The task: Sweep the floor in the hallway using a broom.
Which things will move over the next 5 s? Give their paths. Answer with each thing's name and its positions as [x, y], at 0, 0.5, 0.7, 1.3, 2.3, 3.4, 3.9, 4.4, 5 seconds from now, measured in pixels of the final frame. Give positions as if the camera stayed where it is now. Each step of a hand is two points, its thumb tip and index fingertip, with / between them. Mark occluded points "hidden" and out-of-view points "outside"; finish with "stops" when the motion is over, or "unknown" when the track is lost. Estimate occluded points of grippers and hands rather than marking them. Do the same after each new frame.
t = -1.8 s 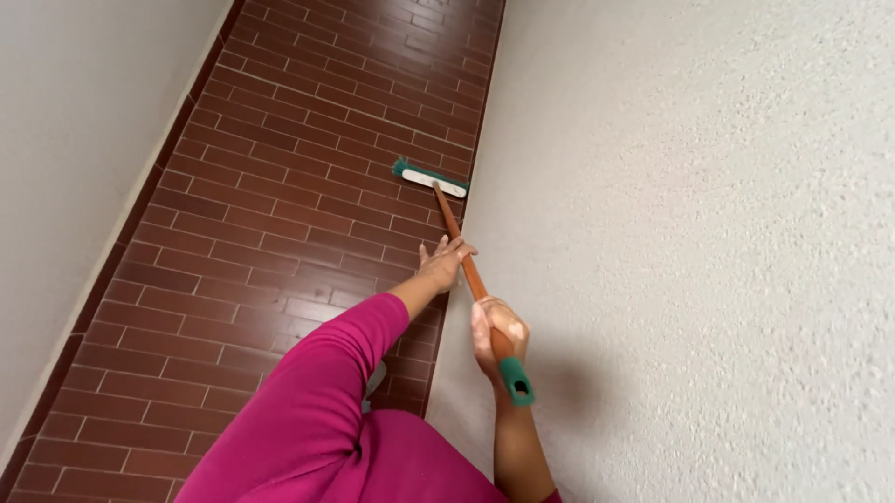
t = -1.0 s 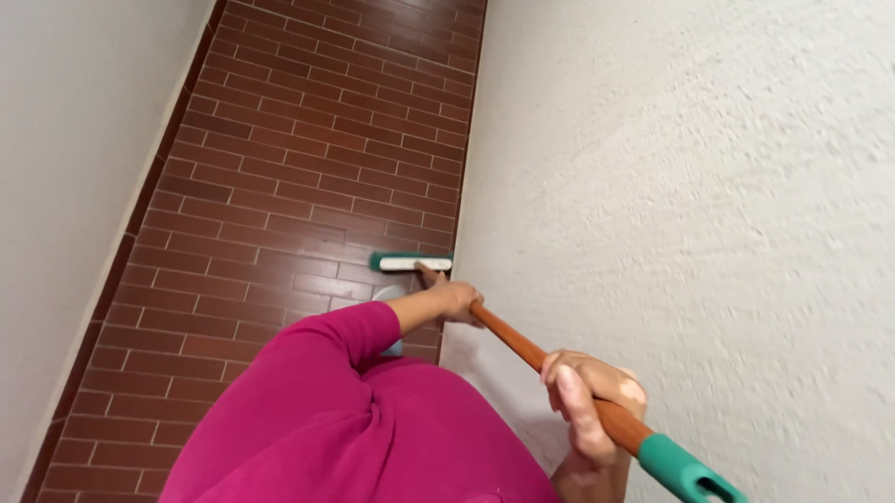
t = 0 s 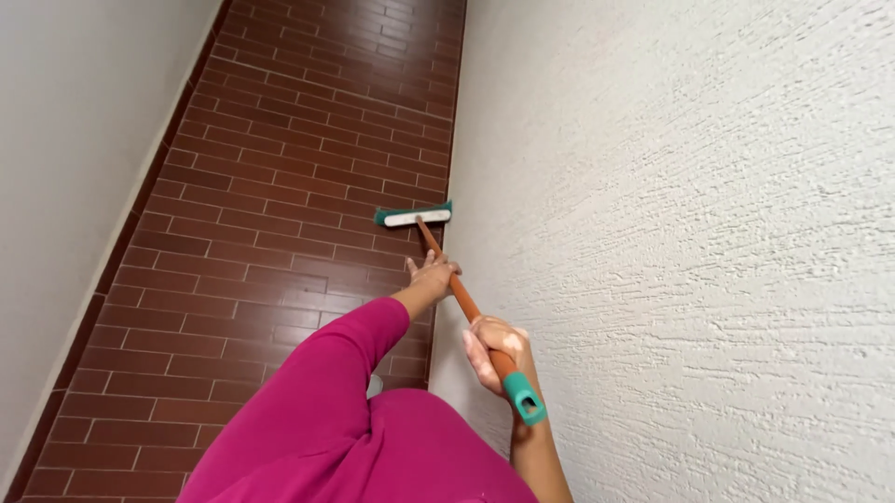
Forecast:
broom with orange handle and green bristles: [456, 285] [448, 282] [446, 315] [439, 349] [435, 309] [434, 253] [429, 274] [426, 355] [413, 274]
left hand: [453, 293]/[459, 272] [454, 287]/[458, 275] [465, 309]/[456, 304] [440, 336]/[449, 331] [446, 311]/[447, 296] [436, 276]/[440, 256] [439, 281]/[437, 270] [435, 342]/[437, 338] [427, 270]/[421, 273]
right hand: [466, 333]/[482, 354] [467, 344]/[489, 376] [472, 401]/[493, 436] outside [492, 397]/[490, 432] [447, 299]/[464, 316] [443, 332]/[464, 360] [466, 466]/[472, 488] [470, 365]/[465, 370]

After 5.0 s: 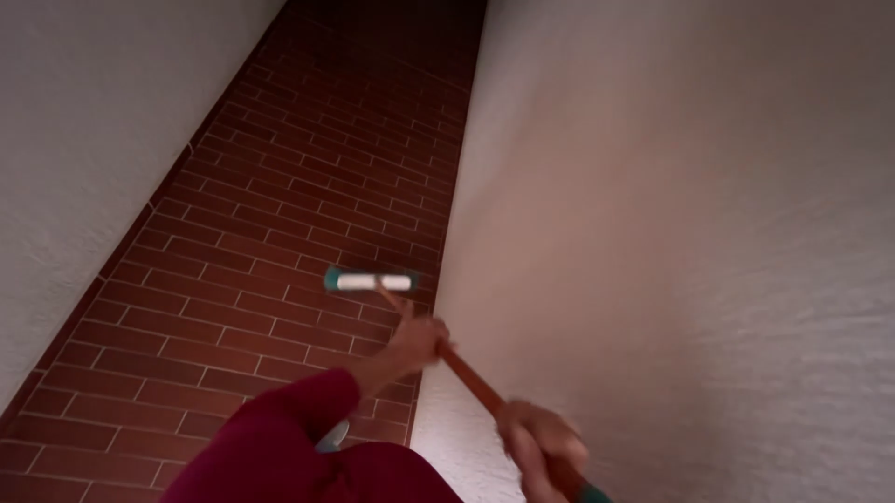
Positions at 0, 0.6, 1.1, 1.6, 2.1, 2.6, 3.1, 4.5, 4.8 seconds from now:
broom with orange handle and green bristles: [446, 351] [429, 325] [467, 370] [465, 385] [428, 317] [428, 308] [437, 414] [441, 331] [449, 361]
left hand: [452, 354]/[445, 358] [425, 332]/[435, 328] [471, 385]/[460, 383] [463, 399]/[462, 399] [430, 332]/[436, 319] [430, 327]/[436, 318] [435, 410]/[435, 413] [434, 362]/[449, 328] [441, 386]/[455, 363]
right hand: [517, 428]/[512, 435] [452, 358]/[467, 386] [569, 437]/[562, 462] [582, 487]/outside [418, 362]/[435, 380] [433, 341]/[459, 372] outside [464, 365]/[479, 399] [515, 421]/[521, 471]

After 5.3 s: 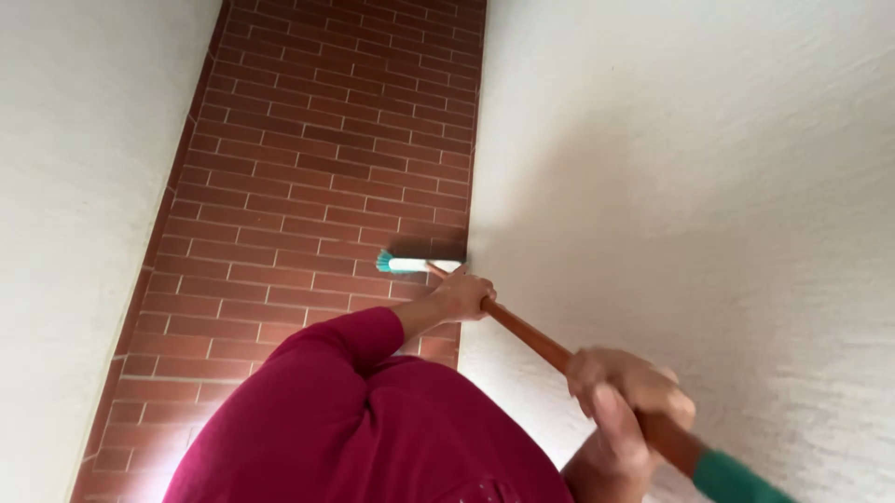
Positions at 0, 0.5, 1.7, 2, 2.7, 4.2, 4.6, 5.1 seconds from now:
broom with orange handle and green bristles: [489, 305] [455, 257] [477, 308] [476, 269] [454, 267] [434, 231] [440, 278] [449, 358]
left hand: [489, 314]/[486, 314] [461, 272]/[465, 261] [478, 307]/[479, 311] [482, 267]/[477, 266] [446, 271]/[461, 272] [440, 257]/[446, 240] [449, 286]/[451, 280] [469, 345]/[464, 342]
right hand: [602, 381]/[622, 410] [455, 298]/[474, 324] [546, 363]/[562, 407] [549, 334]/[567, 365] [495, 314]/[513, 344] [433, 283]/[458, 297] [450, 339]/[485, 371] outside

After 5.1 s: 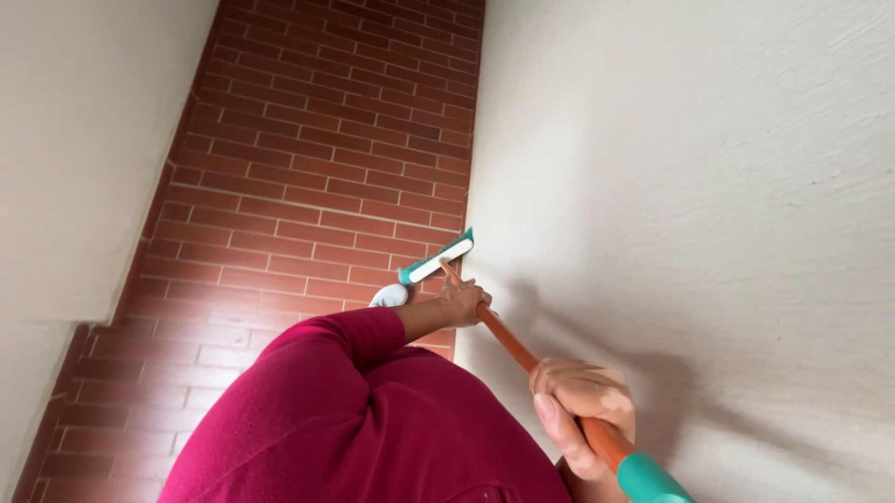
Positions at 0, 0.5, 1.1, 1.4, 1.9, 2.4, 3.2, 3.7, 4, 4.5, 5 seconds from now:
broom with orange handle and green bristles: [484, 312] [484, 257] [463, 239] [457, 246] [468, 287] [459, 262] [444, 246] [477, 320] [468, 346] [453, 232] [450, 234]
left hand: [490, 317]/[484, 315] [498, 270]/[479, 271] [458, 281]/[469, 244] [449, 292]/[464, 257] [469, 317]/[471, 297] [477, 276]/[463, 273] [444, 277]/[451, 252] [476, 324]/[473, 313] [472, 341]/[465, 336] [452, 234]/[456, 233] [436, 264]/[455, 238]
right hand: [539, 395]/[576, 423] [561, 343]/[590, 361] [467, 252]/[477, 269] [480, 246]/[493, 271] [586, 323]/[574, 370] [519, 366]/[548, 381] [469, 283]/[494, 308] [566, 418]/[591, 455] [570, 468]/outside [489, 281]/[493, 286] [480, 264]/[492, 291]

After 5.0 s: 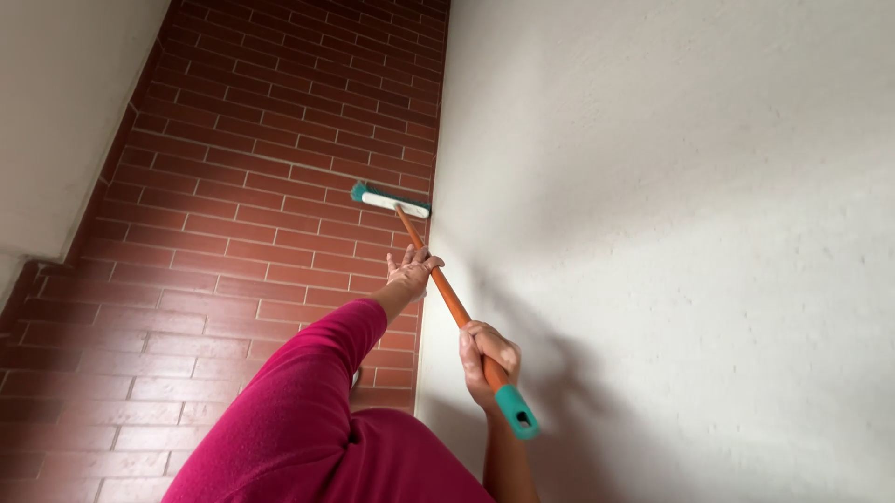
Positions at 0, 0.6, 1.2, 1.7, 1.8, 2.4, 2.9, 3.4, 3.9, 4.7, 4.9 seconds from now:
broom with orange handle and green bristles: [436, 274] [442, 343] [427, 302] [419, 278] [424, 281] [456, 326] [450, 300] [427, 284] [443, 296] [428, 305] [423, 290]
left hand: [421, 293]/[443, 266] [447, 348]/[449, 326] [444, 300]/[434, 290] [422, 287]/[430, 273] [427, 286]/[434, 275] [476, 322]/[459, 322] [468, 298]/[455, 295] [420, 289]/[435, 273] [442, 309]/[451, 292] [450, 304]/[437, 302] [434, 293]/[433, 286]
right hand: [464, 331]/[475, 360] [572, 496]/outside [469, 452]/[493, 476] [415, 345]/[439, 369] [422, 347]/[442, 372] [530, 425]/[529, 466] [509, 427]/[530, 464] [424, 341]/[442, 361] [490, 360]/[497, 393] [476, 434]/[496, 461] [432, 382]/[451, 406]

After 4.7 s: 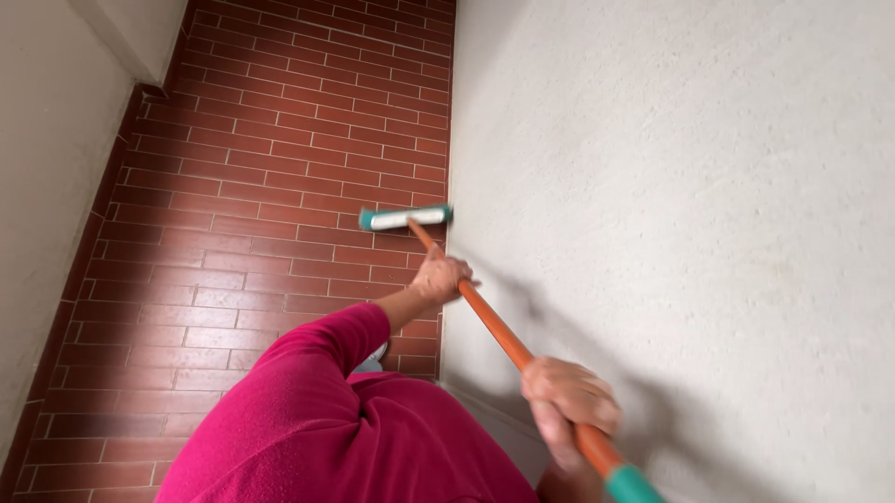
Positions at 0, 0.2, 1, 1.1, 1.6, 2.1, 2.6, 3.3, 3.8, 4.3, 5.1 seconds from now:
broom with orange handle and green bristles: [466, 288] [456, 274] [480, 302] [484, 318] [484, 351] [466, 287] [464, 282] [475, 331] [470, 312] [471, 343] [471, 370]
left hand: [479, 286]/[466, 285] [462, 277]/[460, 271] [493, 307]/[478, 307] [496, 326]/[481, 327] [494, 356]/[475, 359] [468, 292]/[467, 282] [460, 307]/[467, 290] [486, 347]/[470, 351] [473, 325]/[469, 321] [478, 353]/[466, 350] [472, 387]/[466, 385]
right hand: [537, 398]/[557, 421] [484, 357]/[503, 377] [549, 375]/[561, 406] [570, 392]/[575, 426] [582, 443]/[589, 469] [470, 325]/[484, 333] [483, 304]/[497, 323] [554, 350]/[561, 382] [494, 370]/[510, 382] [522, 394]/[538, 419] [530, 407]/[538, 441]

